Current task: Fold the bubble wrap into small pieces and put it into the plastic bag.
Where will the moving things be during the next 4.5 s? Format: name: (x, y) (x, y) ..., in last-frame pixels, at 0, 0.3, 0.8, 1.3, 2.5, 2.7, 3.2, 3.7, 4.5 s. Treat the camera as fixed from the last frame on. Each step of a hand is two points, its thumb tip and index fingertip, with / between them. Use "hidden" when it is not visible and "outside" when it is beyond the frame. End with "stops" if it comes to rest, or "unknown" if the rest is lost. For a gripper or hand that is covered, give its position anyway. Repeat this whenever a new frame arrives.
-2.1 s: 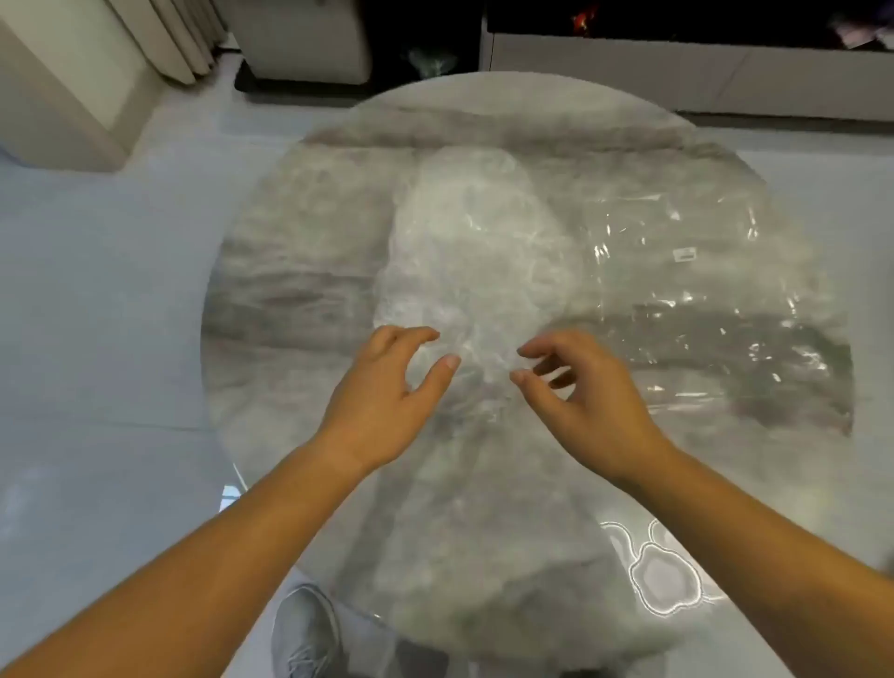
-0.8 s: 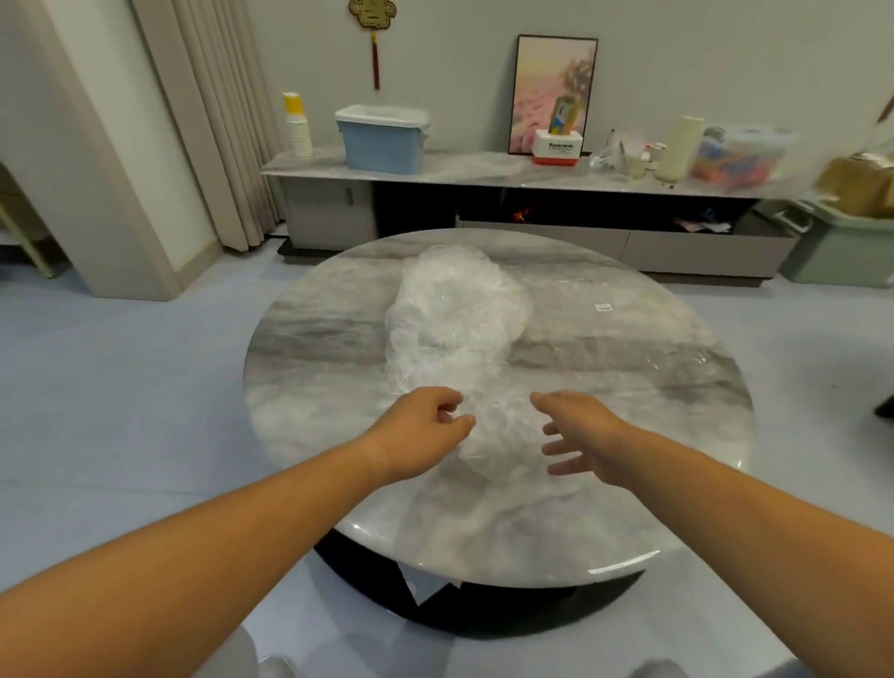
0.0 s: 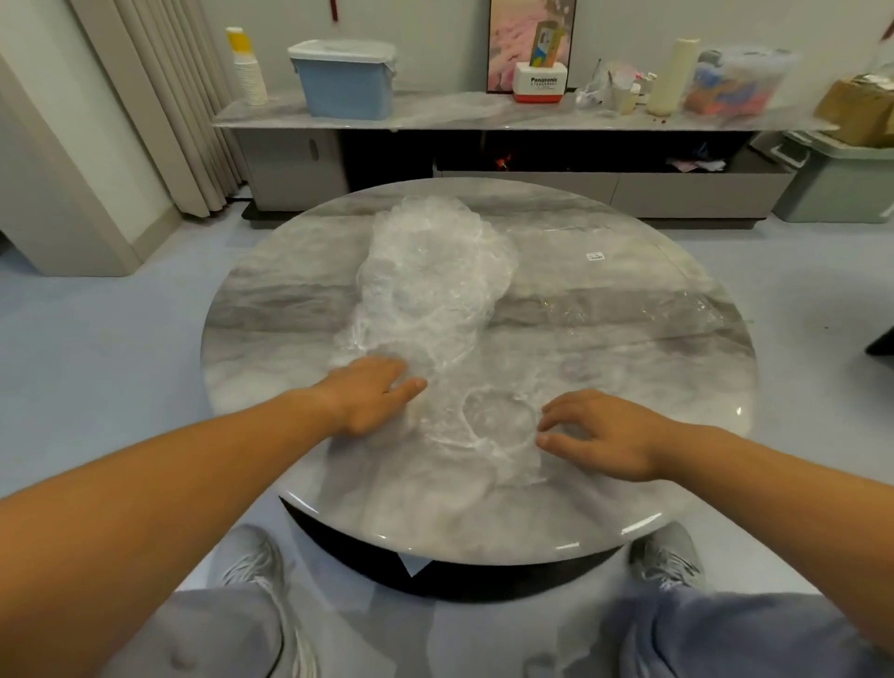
clear crinkled plastic wrap piece: (489, 424) (487, 414) (493, 424) (489, 422) (486, 414) (485, 422) (478, 435) (474, 446) (446, 465)
clear crinkled plastic wrap piece: (384, 352) (352, 331) (364, 350) stops
left hand: (424, 379)/(404, 363) (416, 364)/(403, 349) (484, 471)/(484, 465) (463, 438)/(469, 448) (480, 387)/(448, 337) (482, 361)/(470, 365) (464, 398)/(447, 414) (463, 433)/(417, 418) (446, 435)/(417, 417)
right hand: (534, 440)/(539, 436) (533, 418)/(531, 410) (512, 487)/(511, 460) (528, 443)/(531, 455) (509, 369)/(523, 357) (501, 350)/(500, 338) (505, 404)/(529, 434) (515, 466)/(540, 484) (480, 482)/(466, 468)

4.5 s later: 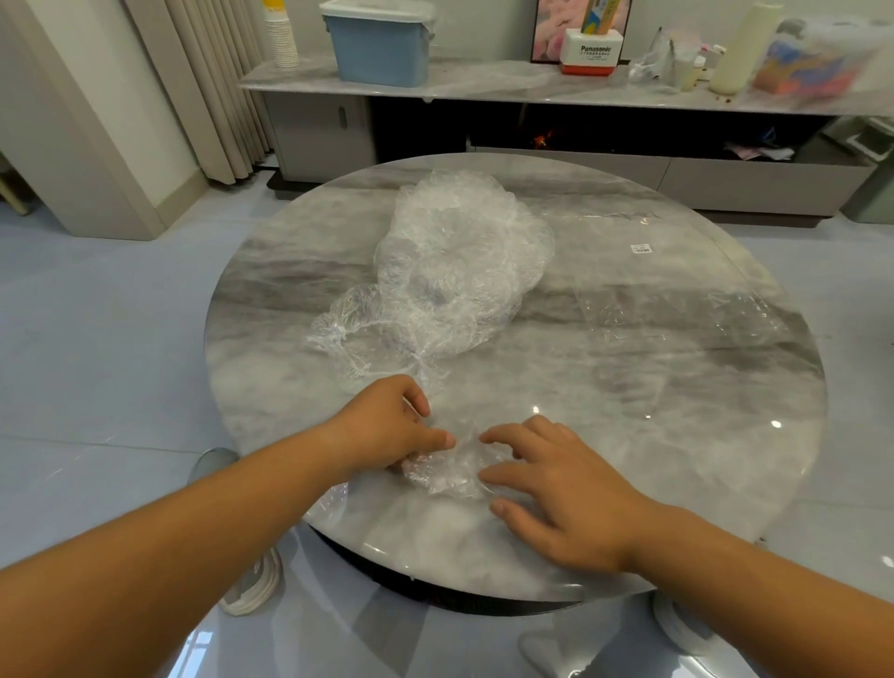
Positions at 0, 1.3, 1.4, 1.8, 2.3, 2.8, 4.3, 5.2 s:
clear crinkled plastic wrap piece: (455, 468) (510, 462) (507, 460) (506, 464) (504, 472) (515, 458) (506, 435) (687, 272)
left hand: (458, 442)/(427, 418) (484, 439)/(502, 431) (486, 441)/(509, 430) (501, 437)/(484, 415) (508, 462)/(488, 444) (516, 462)/(510, 454) (508, 420)/(509, 413) (669, 341)/(647, 356)
right hand: (493, 502)/(478, 481) (525, 516)/(516, 471) (518, 518)/(496, 462) (528, 508)/(508, 490) (539, 445)/(542, 434) (536, 406)/(540, 396) (543, 401)/(512, 421) (728, 253)/(693, 272)

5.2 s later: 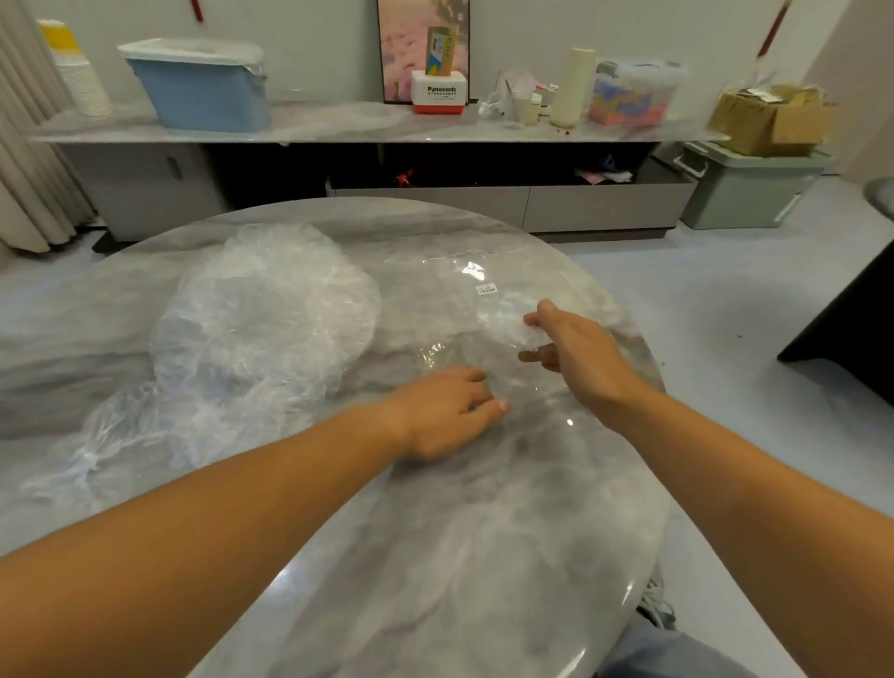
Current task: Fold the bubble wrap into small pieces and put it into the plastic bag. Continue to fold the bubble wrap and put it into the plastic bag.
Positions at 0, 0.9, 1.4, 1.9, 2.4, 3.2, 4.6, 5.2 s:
clear crinkled plastic wrap piece: (511, 322) (538, 403) (529, 387) (553, 337) (569, 341) stops
clear crinkled plastic wrap piece: (119, 450) (119, 450) (119, 450) (119, 450) (119, 450) (119, 450) (119, 450) (305, 579)
clear plastic bag with white label: (503, 335) (529, 360) (530, 352) (528, 349) (521, 357) stops
left hand: (503, 403)/(492, 417) (512, 459)/(485, 420) (517, 446)/(499, 379) (525, 460)/(508, 387) (512, 475)/(493, 414) (510, 478)/(494, 419) (195, 563)/(199, 512) (203, 624)/(211, 569)
right hand: (541, 301)/(519, 320) (590, 359)/(560, 395) (585, 342)/(538, 386) (618, 294)/(551, 329) (604, 303)/(574, 332) (635, 310)/(578, 340) (249, 431)/(247, 464) (344, 529)/(347, 586)

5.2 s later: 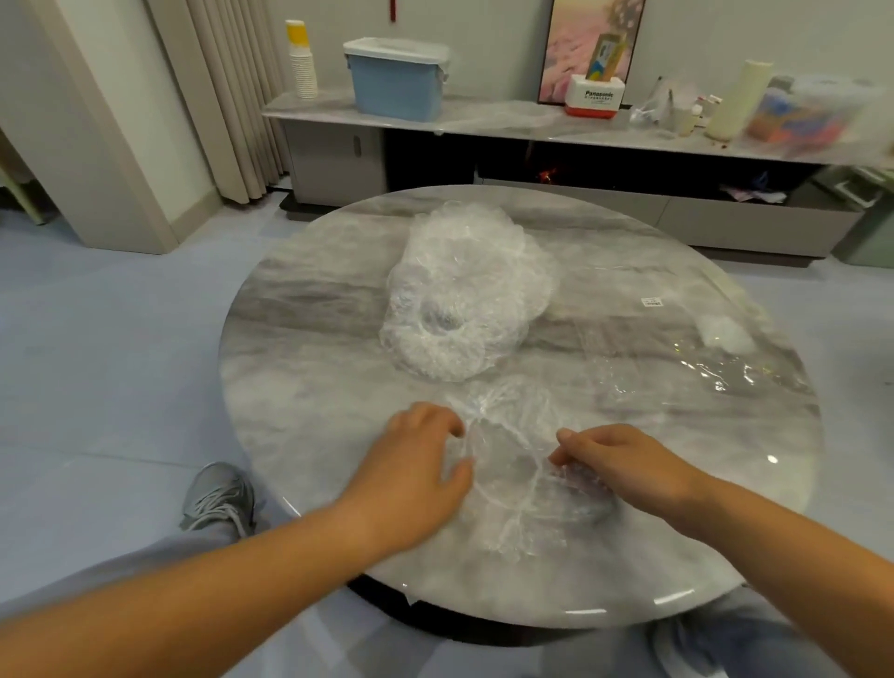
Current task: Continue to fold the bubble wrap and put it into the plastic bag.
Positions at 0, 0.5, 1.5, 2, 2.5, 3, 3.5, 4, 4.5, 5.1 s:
clear crinkled plastic wrap piece: (510, 461) (506, 476) (510, 457) (506, 463) (510, 461) (512, 448) (504, 442) (508, 439) (517, 452) (513, 461)
left hand: (477, 456)/(469, 428) (486, 422)/(463, 404) (460, 429)/(449, 431) (476, 418)/(437, 381) (481, 527)/(482, 514) (481, 454)/(471, 469) (482, 460)/(457, 417) (502, 429)/(462, 374) (480, 381)/(479, 427) (493, 438)/(468, 432)
right hand: (557, 427)/(552, 468) (557, 427)/(548, 461) (574, 441)/(574, 433) (557, 437)/(572, 403) (537, 544)/(537, 530) (547, 457)/(550, 476) (537, 459)/(541, 464) (537, 416)/(533, 408) (566, 384)/(560, 387) (548, 432)/(558, 476)

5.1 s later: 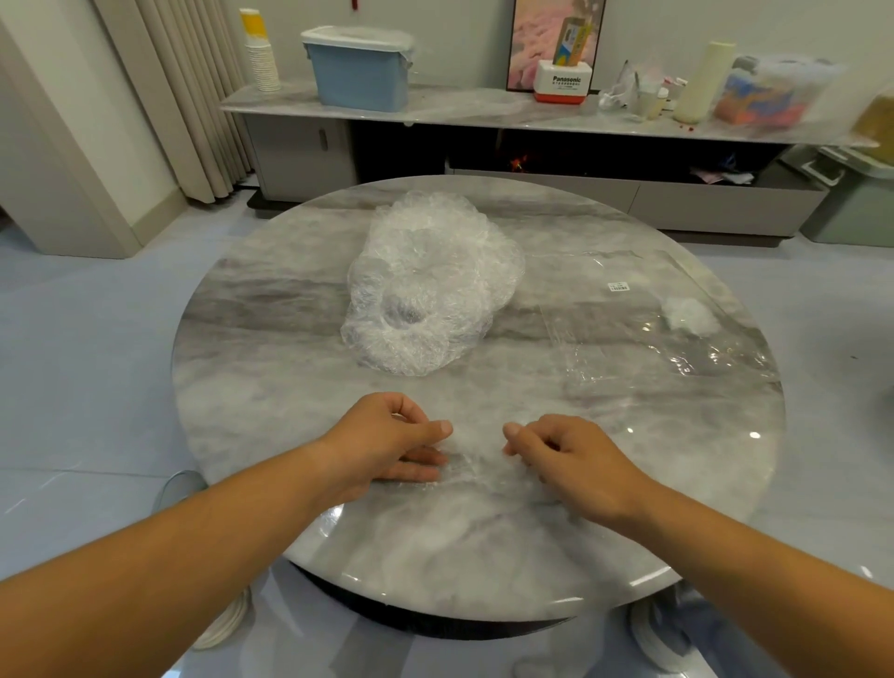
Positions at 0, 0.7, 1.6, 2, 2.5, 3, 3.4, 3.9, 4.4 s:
clear crinkled plastic wrap piece: (476, 454) (461, 462) (446, 468) (476, 474) (474, 471) (467, 471) (461, 504) (491, 480) (493, 477)
left hand: (452, 432)/(427, 427) (449, 458)/(404, 432) (434, 442)/(419, 433) (445, 428)/(457, 437) (448, 434)/(462, 432) (462, 433)/(443, 423) (469, 476)/(455, 453) (486, 451)/(478, 446) (476, 472)/(499, 445)
right hand: (506, 423)/(520, 467) (506, 442)/(502, 420) (445, 528)/(434, 492) (488, 513)/(475, 475) (481, 527)/(456, 482) (491, 514)/(483, 497) (501, 499)/(487, 512) (506, 431)/(520, 417) (511, 449)/(512, 433)

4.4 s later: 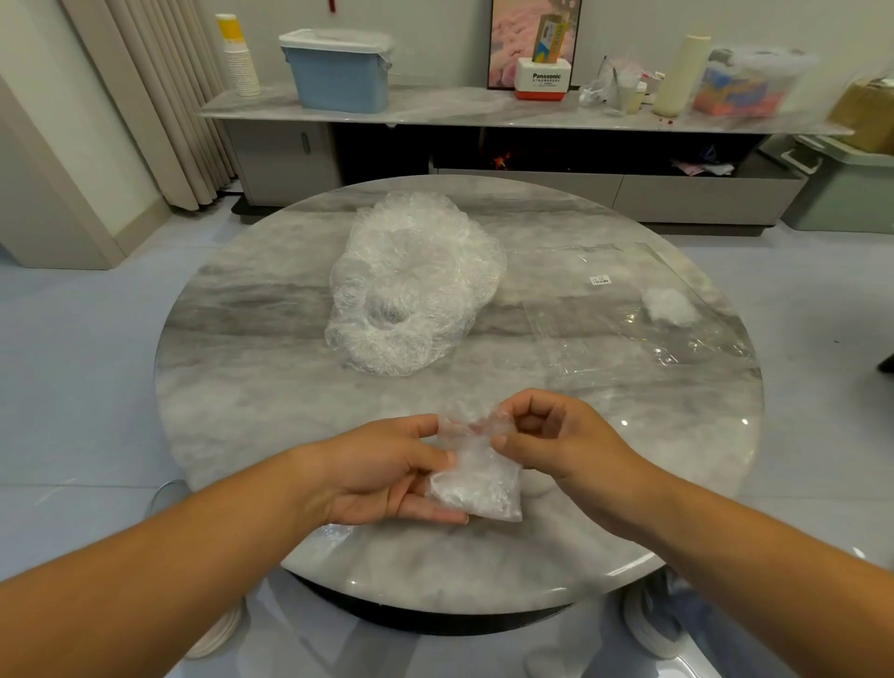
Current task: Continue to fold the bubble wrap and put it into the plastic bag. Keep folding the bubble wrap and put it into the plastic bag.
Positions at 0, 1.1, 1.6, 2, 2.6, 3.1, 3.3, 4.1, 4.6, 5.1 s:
clear crinkled plastic wrap piece: (476, 472) (488, 442) (665, 280) (686, 349) (676, 380) (668, 338) (665, 323) (648, 322) stops
clear plastic bag with white label: (629, 312) (629, 312) (629, 312) (651, 317) (664, 323) (654, 319) (645, 318) (627, 315) (631, 326) (603, 315)
left hand: (458, 468)/(481, 440) (490, 447)/(481, 398) (613, 336)/(602, 353) (651, 396)/(626, 381) (639, 404)/(619, 355) (651, 407)/(624, 344) (654, 418)/(628, 352) (632, 427)/(614, 368) (502, 369)/(489, 342) (405, 376)/(374, 391)
right hand: (491, 444)/(491, 428) (517, 420)/(500, 446) (713, 267)/(669, 293) (737, 323)/(696, 357) (725, 334)/(679, 382) (729, 312)/(666, 353) (733, 297)/(657, 337) (713, 282)/(657, 316) (697, 324)/(689, 340) (491, 327)/(481, 353)

